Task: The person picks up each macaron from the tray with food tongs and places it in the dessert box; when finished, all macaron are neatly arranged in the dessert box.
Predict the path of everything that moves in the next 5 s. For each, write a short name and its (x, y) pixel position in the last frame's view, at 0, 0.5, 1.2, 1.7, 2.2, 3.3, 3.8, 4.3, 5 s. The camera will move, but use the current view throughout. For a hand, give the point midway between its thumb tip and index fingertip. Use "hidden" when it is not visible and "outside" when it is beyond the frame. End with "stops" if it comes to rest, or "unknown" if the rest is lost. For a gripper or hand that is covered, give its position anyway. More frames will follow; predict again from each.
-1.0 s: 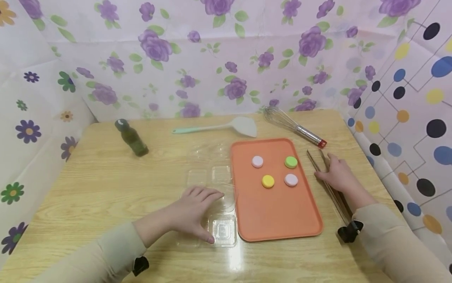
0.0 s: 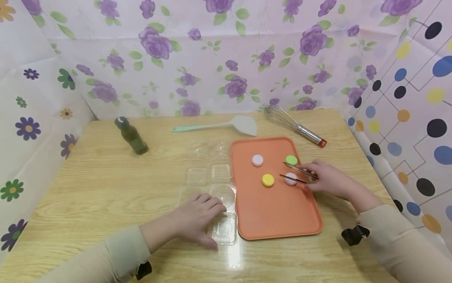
metal food tongs: (323, 182) (328, 187) (307, 188) (279, 201) (269, 213) (269, 215) (284, 210) (298, 202) (311, 191)
lavender macaron: (290, 179) (291, 178) (266, 184) (239, 207) (228, 222) (224, 225) stops
left hand: (219, 226) (219, 226) (219, 226) (218, 225) (218, 225) (218, 225) (219, 212) (217, 181) (215, 167)
right hand: (295, 177) (299, 182) (277, 186) (253, 205) (241, 218) (239, 220) (254, 213) (265, 201) (278, 187)

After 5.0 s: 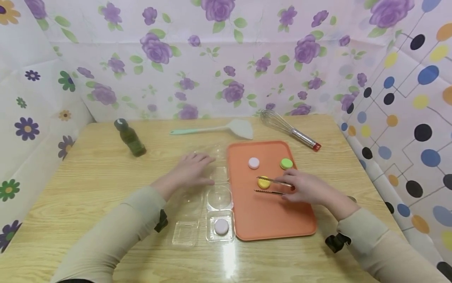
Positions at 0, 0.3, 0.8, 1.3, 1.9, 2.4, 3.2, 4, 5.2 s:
metal food tongs: (305, 192) (307, 190) (310, 191) (307, 187) (280, 173) (263, 170) (256, 165) (271, 167) (295, 170)
yellow macaron: (264, 182) (264, 182) (264, 182) (261, 177) (237, 167) (220, 169) (217, 171) stops
left hand: (213, 169) (212, 169) (213, 166) (211, 167) (211, 169) (210, 169) (210, 169) (210, 168) (185, 169)
right hand: (274, 188) (277, 186) (279, 187) (277, 182) (253, 172) (237, 170) (231, 172) (244, 167) (267, 168)

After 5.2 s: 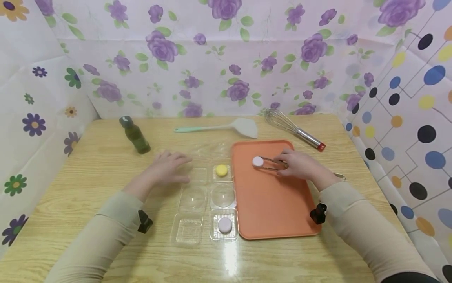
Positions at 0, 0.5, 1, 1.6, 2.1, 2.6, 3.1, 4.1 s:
metal food tongs: (299, 170) (297, 168) (285, 163) (251, 163) (237, 165) (234, 165) (235, 167) (285, 164)
pale pink-lavender macaron: (258, 162) (256, 160) (242, 156) (209, 162) (198, 168) stops
right hand: (271, 167) (270, 165) (257, 161) (228, 165) (214, 169) (211, 170) (212, 170) (257, 162)

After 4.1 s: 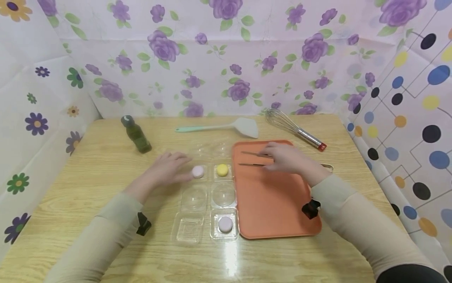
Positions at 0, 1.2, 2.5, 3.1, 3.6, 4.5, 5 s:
metal food tongs: (286, 164) (333, 172) (290, 175) (253, 189) (241, 197) (233, 206) (231, 208)
green macaron: hidden (291, 163) (247, 172) (212, 196) (201, 209) (193, 224) (191, 227)
left hand: (191, 166) (188, 217) (190, 225) stops
right hand: (258, 162) (302, 167) (261, 174) (229, 194) (218, 203) (210, 215) (209, 219)

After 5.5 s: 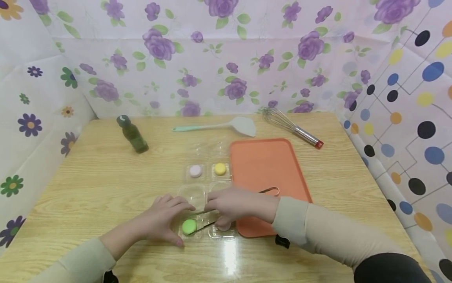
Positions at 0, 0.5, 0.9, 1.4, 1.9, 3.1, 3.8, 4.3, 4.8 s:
metal food tongs: (234, 208) (260, 200) (294, 188) (320, 180) (337, 179) (340, 185) stops
left hand: (188, 224) (189, 224) (189, 224) (191, 216) (195, 205) (205, 192) (210, 192) (210, 190) (209, 183)
right hand: (211, 216) (235, 203) (262, 185) (292, 170) (313, 167) (271, 172) (233, 190) (231, 188) (230, 182)

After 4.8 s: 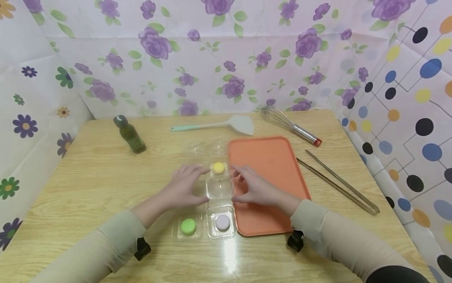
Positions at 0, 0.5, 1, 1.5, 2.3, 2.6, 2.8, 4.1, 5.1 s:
clear plastic dessert box lid: (220, 187) (219, 185) (219, 184) (217, 187) (218, 193) (220, 193) (221, 196) (221, 217) (221, 217)
left hand: (207, 183) (209, 183) (208, 184) (210, 185) (212, 190) (213, 190) (214, 194) (213, 217) (205, 202)
right hand: (229, 181) (228, 182) (225, 177) (225, 174) (225, 183) (224, 189) (224, 192) (227, 216) (218, 200)

